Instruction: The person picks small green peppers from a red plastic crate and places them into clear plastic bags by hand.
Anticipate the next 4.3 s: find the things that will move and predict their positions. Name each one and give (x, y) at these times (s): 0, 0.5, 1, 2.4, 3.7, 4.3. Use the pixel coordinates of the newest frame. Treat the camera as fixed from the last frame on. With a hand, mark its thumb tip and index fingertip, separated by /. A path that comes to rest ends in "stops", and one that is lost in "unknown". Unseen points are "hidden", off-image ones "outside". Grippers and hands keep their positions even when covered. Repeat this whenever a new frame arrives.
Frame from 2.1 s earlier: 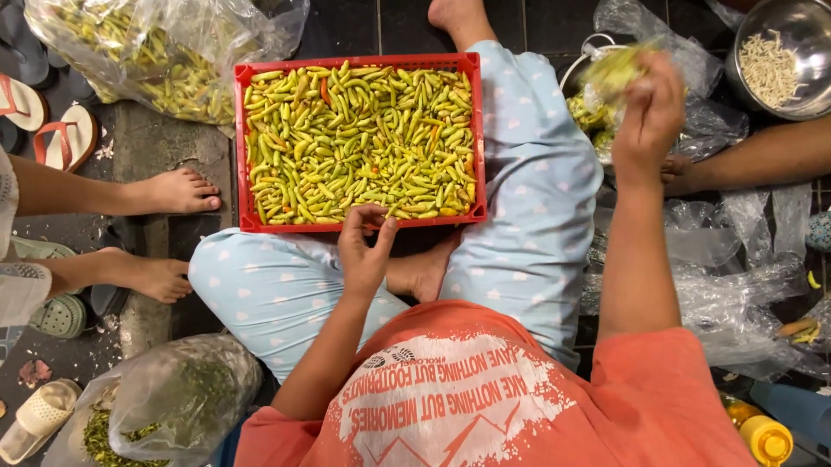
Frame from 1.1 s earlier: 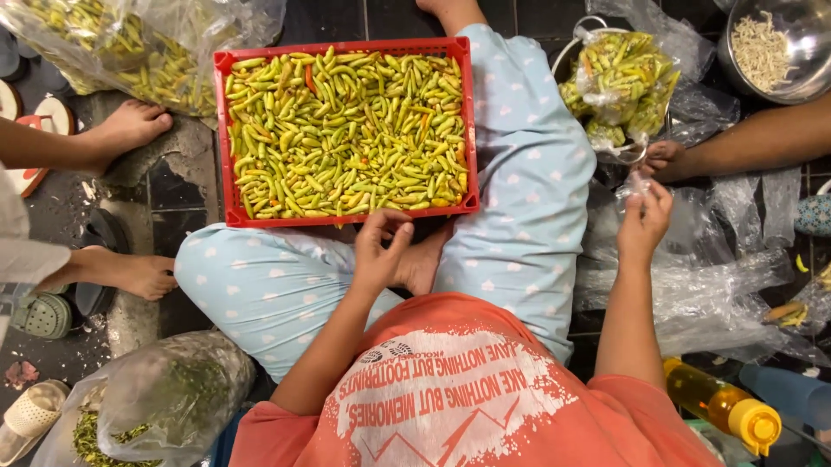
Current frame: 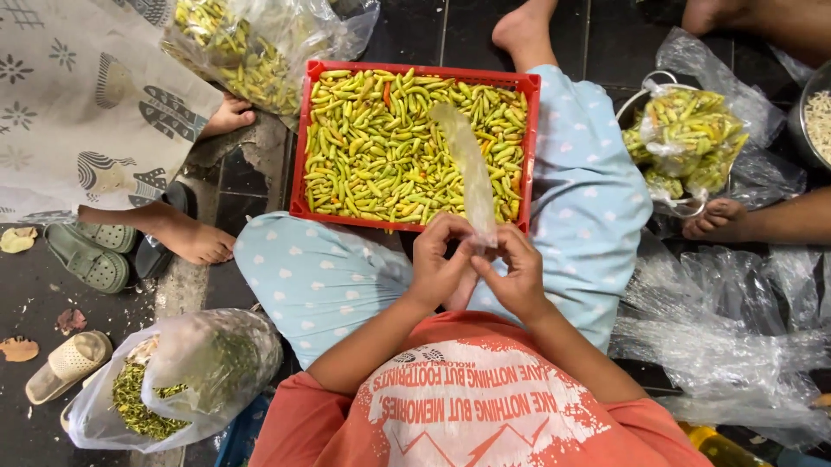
narrow clear plastic bag: (470, 178) (468, 192) (488, 184) (440, 213) (433, 209) (402, 170)
left hand: (477, 237)/(473, 234) (457, 235)/(453, 237) (483, 259)/(475, 259) (446, 240)/(449, 234) (437, 244)/(445, 232) (406, 189)/(401, 183)
right hand: (470, 256)/(475, 240) (485, 229)/(496, 224) (491, 217)/(499, 210) (460, 226)/(461, 237) (463, 214)/(455, 209) (410, 201)/(432, 179)

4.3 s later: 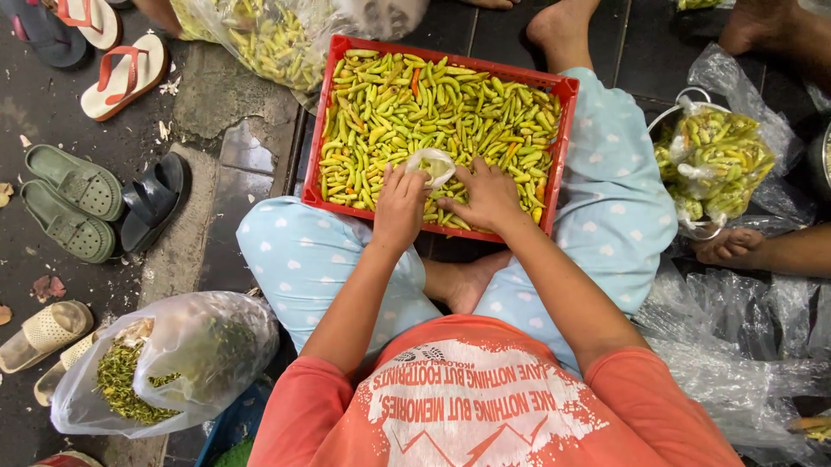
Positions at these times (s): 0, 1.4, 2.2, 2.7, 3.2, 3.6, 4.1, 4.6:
narrow clear plastic bag: (430, 167) (459, 167) (447, 167) (465, 176) (409, 160) (398, 148) (442, 157) (462, 161)
handful of green peppers: hidden (511, 149) (467, 159) hidden hidden hidden hidden hidden
handful of green peppers: hidden hidden hidden hidden hidden hidden (496, 151) (513, 142)
left hand: (431, 188)/(427, 181) (460, 188)/(454, 187) (472, 189)/(469, 187) (474, 198)/(474, 194) (414, 180)/(421, 182) (402, 167)/(408, 168) (446, 178)/(450, 177) (463, 182)/(463, 185)
right hand: (435, 202)/(458, 179) (533, 128)/(507, 118) (488, 155)/(466, 141) (471, 177)/(473, 155) (454, 137)/(453, 121) (420, 181)/(432, 154) (502, 125)/(485, 130) (527, 116)/(503, 118)

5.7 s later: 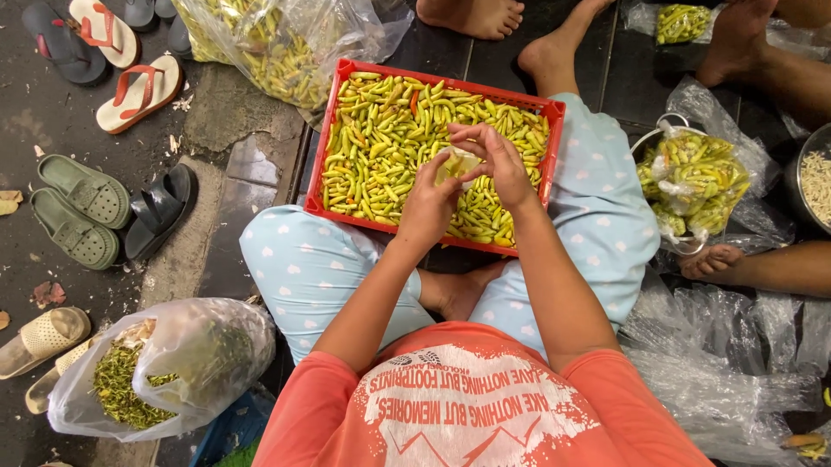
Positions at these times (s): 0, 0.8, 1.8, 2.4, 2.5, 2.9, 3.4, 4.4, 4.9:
narrow clear plastic bag: (457, 166) (418, 167) (442, 167) (445, 173) stops
left hand: (461, 189)/(461, 186) (421, 186)/(424, 186) (441, 184)/(444, 188) (445, 192)/(446, 196) (445, 193)/(446, 198) (443, 199)/(446, 202) (446, 196)/(449, 199) (440, 194)/(442, 197) (448, 196)/(446, 198)
right hand: (495, 129)/(458, 139) (458, 166)/(453, 153) (445, 283)/(454, 276) (434, 285)/(436, 275) (446, 274)/(437, 269) (482, 169)/(476, 173) (466, 180)/(474, 151) (498, 142)/(481, 138) (503, 139)/(487, 140)

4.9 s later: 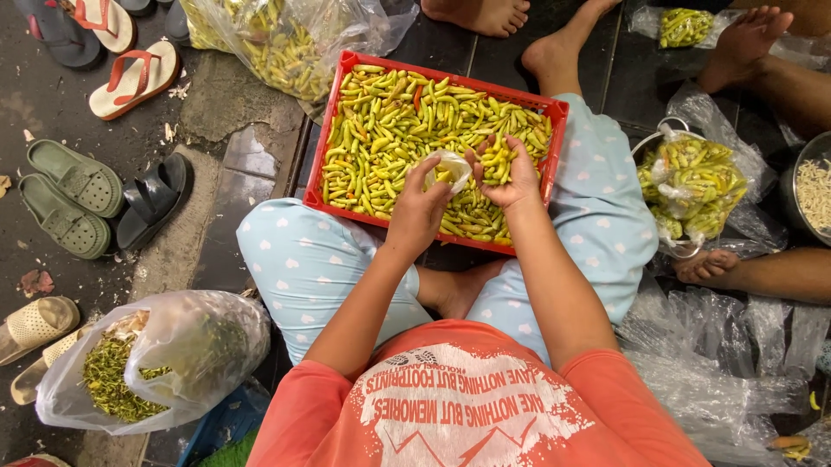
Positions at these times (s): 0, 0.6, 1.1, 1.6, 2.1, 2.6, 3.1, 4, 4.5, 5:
narrow clear plastic bag: (448, 173) (446, 168) (449, 170) (461, 169) (458, 155) (451, 165) (456, 148) (460, 159) (462, 156) (453, 159)
handful of green peppers: (495, 162) (465, 148) (454, 161) hidden hidden hidden hidden hidden hidden hidden
handful of green peppers: hidden hidden hidden hidden hidden hidden hidden (497, 175) (481, 132) hidden
left hand: (450, 192)/(448, 195) (458, 189)/(457, 191) (454, 190)/(454, 194) (462, 193)/(464, 188) (453, 176)/(449, 172) (445, 164)/(442, 164) (454, 171)/(447, 168) (455, 182)/(449, 181) stops
right hand: (506, 136)/(489, 138) (475, 122)/(472, 122) (471, 137)/(461, 124) (460, 171)/(461, 160) (465, 174)/(462, 138) (469, 149)/(470, 147) (464, 204)/(479, 188) (504, 157)/(487, 156) (486, 103)/(484, 110) (465, 142)/(446, 142)

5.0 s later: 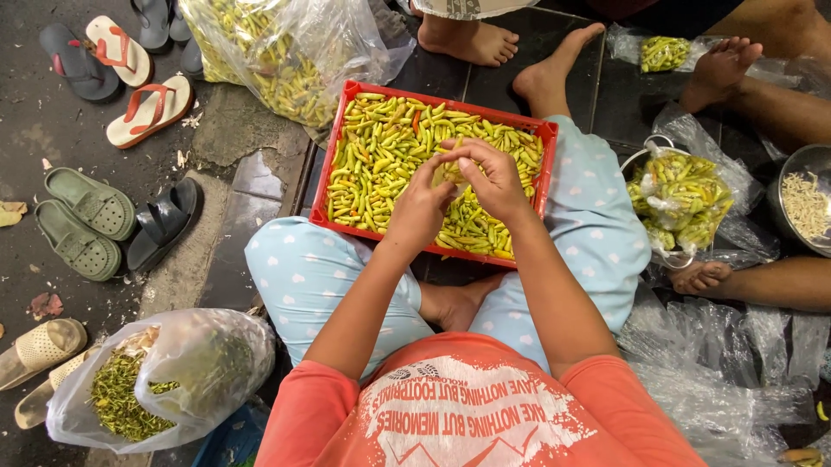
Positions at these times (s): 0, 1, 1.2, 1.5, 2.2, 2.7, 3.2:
narrow clear plastic bag: (451, 174) (478, 253) (486, 286) (487, 282) (490, 277) (481, 266) (438, 234)
left hand: (453, 198)/(452, 194) (491, 289)/(501, 264) (497, 292)/(501, 308) (497, 275)/(498, 285) (473, 289)/(467, 281) (464, 263)/(450, 262) (421, 221)/(424, 231)
right hand: (461, 157)/(443, 158) (472, 238)/(470, 235) (513, 219)/(497, 209) (624, 167)/(609, 173) (564, 224)/(597, 212) (496, 258)/(501, 272) (518, 267)/(524, 268)

